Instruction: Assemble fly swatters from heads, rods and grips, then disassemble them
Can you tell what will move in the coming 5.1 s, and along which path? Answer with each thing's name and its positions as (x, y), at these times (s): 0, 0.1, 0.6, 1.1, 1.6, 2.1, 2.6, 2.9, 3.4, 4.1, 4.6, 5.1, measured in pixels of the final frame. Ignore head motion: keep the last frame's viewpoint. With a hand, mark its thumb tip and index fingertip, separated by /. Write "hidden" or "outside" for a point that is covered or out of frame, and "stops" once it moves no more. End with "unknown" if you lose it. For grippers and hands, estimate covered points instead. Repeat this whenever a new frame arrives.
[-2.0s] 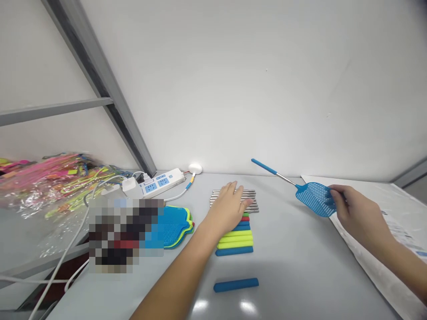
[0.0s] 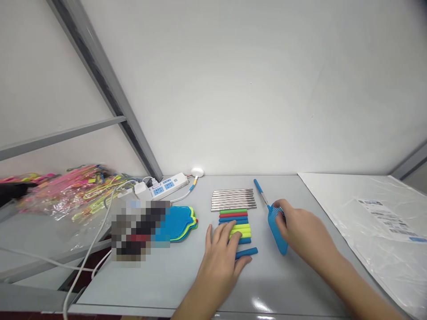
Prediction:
blue fly swatter: (270, 209) (271, 211) (272, 218) (280, 213) (302, 183) (280, 176) (262, 170) (258, 170) (259, 170) (282, 178) (336, 264) (323, 289)
left hand: (247, 255)/(244, 238) (247, 255)/(243, 238) (246, 260)/(234, 247) (237, 248)/(232, 239) (238, 248)/(234, 231) (240, 250)/(235, 231) (243, 258)/(236, 232) (245, 262)/(237, 233) (243, 259)/(236, 231) (230, 267)/(226, 242) (236, 282)/(231, 274) (231, 270)/(222, 252)
right hand: (283, 213)/(277, 207) (286, 214)/(281, 206) (270, 196)/(279, 203) (267, 188)/(273, 194) (312, 183)/(314, 181) (285, 161)/(285, 166) (263, 155)/(263, 159) (260, 155)/(259, 159) (259, 156)/(259, 160) (283, 162)/(283, 168) (343, 236)/(342, 246) (337, 281)/(333, 279)

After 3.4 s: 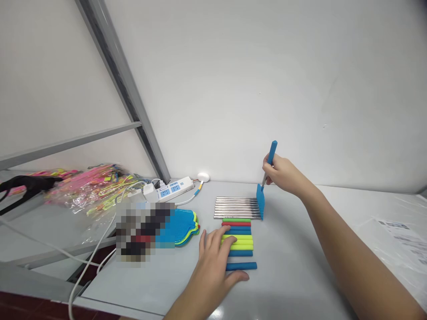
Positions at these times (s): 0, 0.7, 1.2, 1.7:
blue fly swatter: (265, 180) (288, 191) (344, 296) outside
left hand: (244, 273)/(238, 242) (229, 280)/(227, 252) (233, 297)/(229, 288) (230, 283)/(222, 263)
right hand: (266, 166)/(265, 169) (290, 173)/(290, 180) (352, 265)/(351, 276) (344, 316)/(341, 313)

